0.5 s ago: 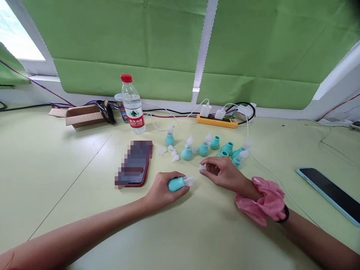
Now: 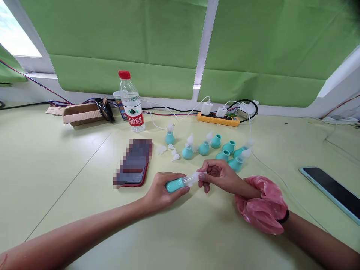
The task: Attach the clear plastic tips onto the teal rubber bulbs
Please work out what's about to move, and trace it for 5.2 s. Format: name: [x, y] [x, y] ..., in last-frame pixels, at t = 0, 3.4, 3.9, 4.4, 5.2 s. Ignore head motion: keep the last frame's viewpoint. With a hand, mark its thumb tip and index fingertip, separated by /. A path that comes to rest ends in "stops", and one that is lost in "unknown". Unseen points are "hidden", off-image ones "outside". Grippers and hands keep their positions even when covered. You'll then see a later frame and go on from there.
teal rubber bulb: [175, 185] [206, 162] stops
translucent plastic tip: [198, 177] [212, 151] stops
clear plastic nozzle tube: [161, 150] hidden [179, 181] [178, 181] [176, 182]
left hand: [189, 188]/[188, 186] [178, 158]/[174, 159] [181, 181]/[180, 179] [187, 191]/[185, 192] [175, 187]/[177, 180]

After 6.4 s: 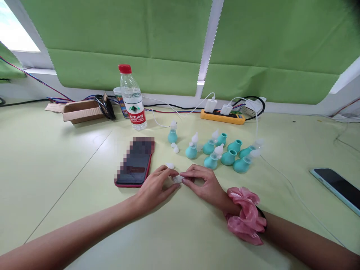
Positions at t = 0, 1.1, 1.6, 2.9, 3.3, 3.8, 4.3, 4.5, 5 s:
clear plastic nozzle tube: [177, 179] [178, 180] [177, 179] [182, 186] [186, 186] [182, 175] [186, 179] [187, 182] [190, 195]
teal rubber bulb: [228, 157] [228, 157] [228, 157] [228, 157] [229, 156] [276, 148] [209, 182] [205, 185] [208, 191]
left hand: [177, 185]/[178, 178] [180, 183]/[181, 182] [179, 184]/[181, 183] [180, 188]/[179, 189] [182, 189]/[188, 182] [183, 181]/[180, 171] [187, 184]/[189, 174] [188, 187]/[188, 175] [191, 201]/[199, 190]
right hand: [184, 179]/[178, 176] [184, 183]/[179, 180] [185, 183]/[178, 181] [199, 188]/[191, 182] [230, 154]/[242, 150] [280, 157]/[310, 151] [203, 186]/[203, 182] [206, 182]/[203, 181] [207, 199]/[203, 197]

